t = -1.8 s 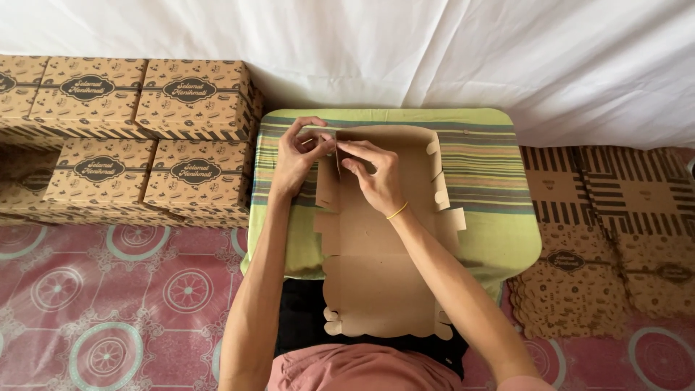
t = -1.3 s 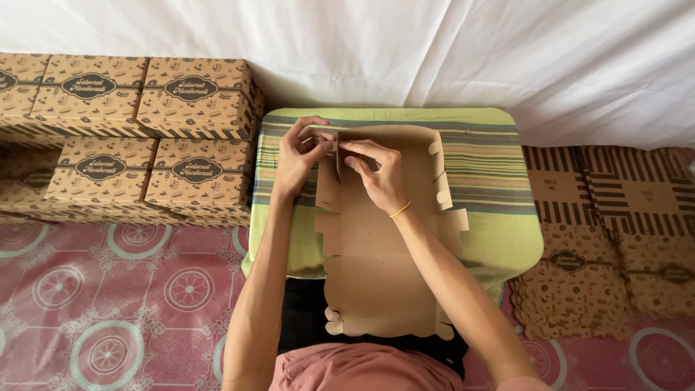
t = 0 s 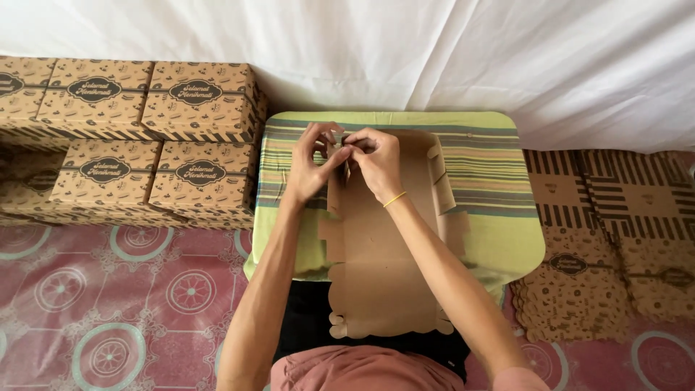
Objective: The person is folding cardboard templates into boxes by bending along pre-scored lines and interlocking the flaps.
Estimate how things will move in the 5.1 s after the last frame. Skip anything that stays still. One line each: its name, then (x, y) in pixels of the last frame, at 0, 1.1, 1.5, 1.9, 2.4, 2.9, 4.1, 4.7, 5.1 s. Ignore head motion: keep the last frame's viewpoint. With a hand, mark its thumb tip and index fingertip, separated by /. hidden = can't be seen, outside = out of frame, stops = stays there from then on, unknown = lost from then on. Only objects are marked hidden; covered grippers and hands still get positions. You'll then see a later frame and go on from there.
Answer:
brown cardboard box with scalloped lid: (387, 237) (386, 237) (386, 237) (387, 237) (386, 238) (385, 234) (383, 229) (387, 213) (391, 204)
left hand: (352, 151)/(343, 131) (340, 148)/(344, 153) (342, 146)/(346, 150) (343, 148)/(347, 153) (344, 147)/(347, 151) (340, 142)/(344, 147) (337, 249)/(340, 231) (333, 186)/(330, 168) (321, 178)/(338, 180)
right hand: (349, 148)/(345, 141) (347, 151)/(339, 143) (352, 151)/(345, 144) (349, 152)/(352, 146) (346, 155)/(352, 152) (388, 194)/(386, 186) (430, 251)/(433, 228) (438, 188)/(445, 165) (439, 176)/(434, 162)

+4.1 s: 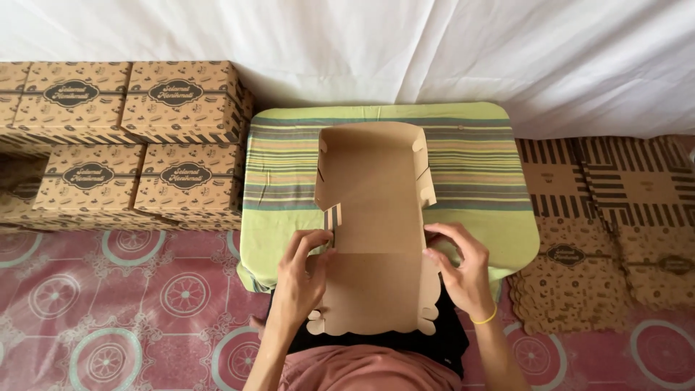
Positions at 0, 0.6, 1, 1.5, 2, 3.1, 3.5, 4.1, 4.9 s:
brown cardboard box with scalloped lid: (375, 230) (378, 213) (382, 204) (375, 174) (358, 175) stops
left hand: (328, 253)/(330, 234) (321, 188)/(317, 170) (308, 180)/(326, 182) (342, 218)/(336, 219) (392, 212)/(389, 214) (389, 210)/(390, 205) stops
right hand: (423, 251)/(426, 227) (429, 186)/(436, 161) (431, 172)/(425, 158) (473, 166)/(453, 158) (395, 214)/(391, 205) (409, 224)/(406, 205) (403, 215)/(403, 203) stops

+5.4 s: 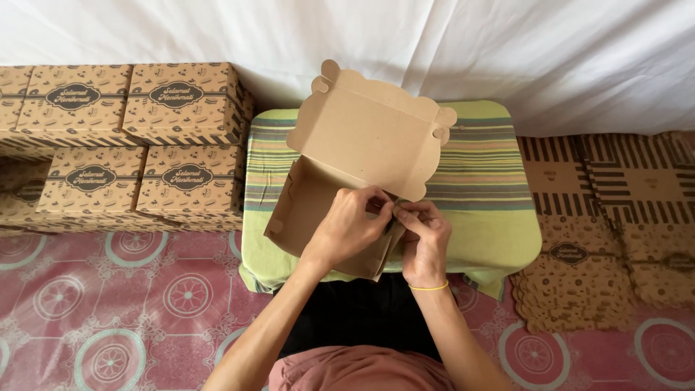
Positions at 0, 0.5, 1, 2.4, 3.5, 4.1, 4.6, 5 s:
left hand: (388, 209)/(388, 208) (388, 211)/(386, 212) (390, 211)/(385, 213) (389, 211)/(393, 206) (382, 210)/(368, 185) (384, 211)/(367, 187) (375, 209)/(368, 187) (379, 209)/(375, 188)
right hand: (401, 213)/(405, 209) (401, 214)/(405, 210) (404, 214)/(407, 210) (401, 211)/(407, 211) (407, 204)/(414, 198) (411, 199)/(393, 205) (427, 199)/(400, 209) (415, 209)/(398, 214)

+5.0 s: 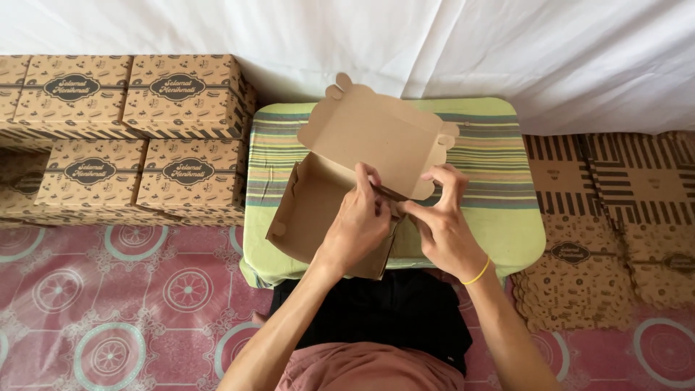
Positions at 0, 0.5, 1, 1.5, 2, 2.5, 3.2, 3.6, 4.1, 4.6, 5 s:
brown cardboard box with scalloped lid: (354, 174) (357, 174) (374, 172) (373, 166) (375, 166) (376, 167) (374, 169) (370, 168) (369, 168) (371, 174) (374, 175)
left hand: (382, 206)/(378, 185) (381, 211)/(377, 185) (322, 201)/(310, 177) (312, 194)/(315, 179) (323, 193)/(320, 182) (325, 193)/(322, 182) (326, 197)/(321, 185) (322, 196)/(319, 182) (322, 196)/(316, 185) (329, 200)/(317, 187) (329, 205)/(325, 206)
right hand: (418, 206)/(402, 211) (412, 213)/(403, 214) (423, 171)/(405, 169) (332, 185)/(318, 188) (334, 184)/(317, 174) (334, 182)/(326, 179) (330, 186)/(326, 183) (329, 189)/(323, 187) (331, 187)/(322, 190) (334, 189)/(320, 190) (333, 190)/(330, 196)

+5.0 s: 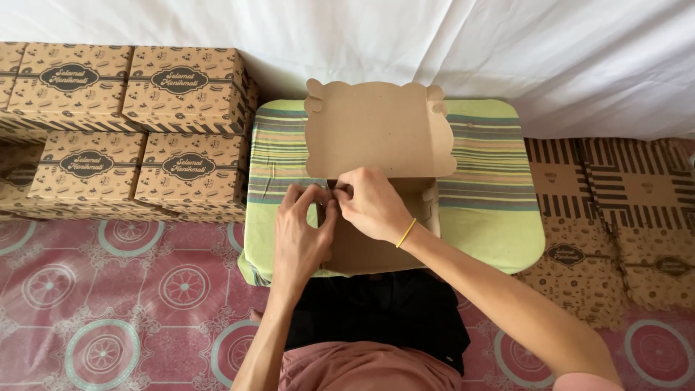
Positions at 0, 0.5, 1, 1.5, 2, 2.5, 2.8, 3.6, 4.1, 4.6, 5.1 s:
brown cardboard box with scalloped lid: (380, 176) (380, 176) (381, 175) (380, 177) (380, 177) (377, 179) (375, 180) (412, 143) (379, 168) (362, 155) (370, 155)
left hand: (334, 206)/(331, 206) (327, 205)/(317, 210) (324, 185)/(305, 184) (325, 195)/(310, 180) (328, 200)/(315, 176) (324, 185)/(296, 169) (329, 196)/(319, 176) (342, 219)/(325, 190) (370, 239)/(352, 254) (300, 226)/(276, 214) (302, 227)/(288, 212)
right hand: (338, 190)/(335, 196) (334, 188)/(336, 202) (339, 188)/(333, 191) (342, 188)/(346, 202) (342, 196)/(341, 200) (444, 193)/(447, 185) (423, 226)/(428, 190) (450, 74)/(472, 55) (360, 133)/(346, 90) (436, 210)/(441, 193) (407, 246)/(412, 238)

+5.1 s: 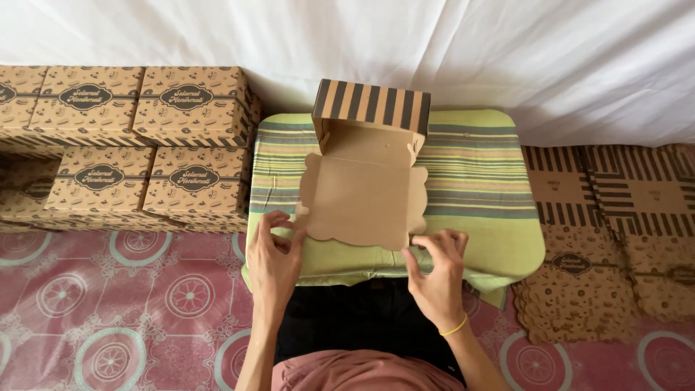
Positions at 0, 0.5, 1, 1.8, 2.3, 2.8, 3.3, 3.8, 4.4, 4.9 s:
brown cardboard box with scalloped lid: (367, 163) (371, 162) (374, 156) (371, 155) (377, 149) stops
left hand: (302, 235)/(288, 220) (332, 228)/(318, 210) (339, 207)/(320, 195) (340, 205)/(318, 185) (336, 207)/(322, 185) (329, 217)/(320, 187) (336, 215)/(321, 185) (339, 217)/(320, 183) (337, 214)/(319, 183) (336, 211)/(318, 183)
right hand: (405, 252)/(410, 244) (425, 225)/(427, 226) (427, 208)/(429, 205) (409, 207)/(412, 207) (338, 222)/(334, 215) (341, 226)/(335, 213) (343, 226)/(332, 208) (339, 228)/(329, 210) (334, 224)/(329, 212) (339, 221)/(330, 212)

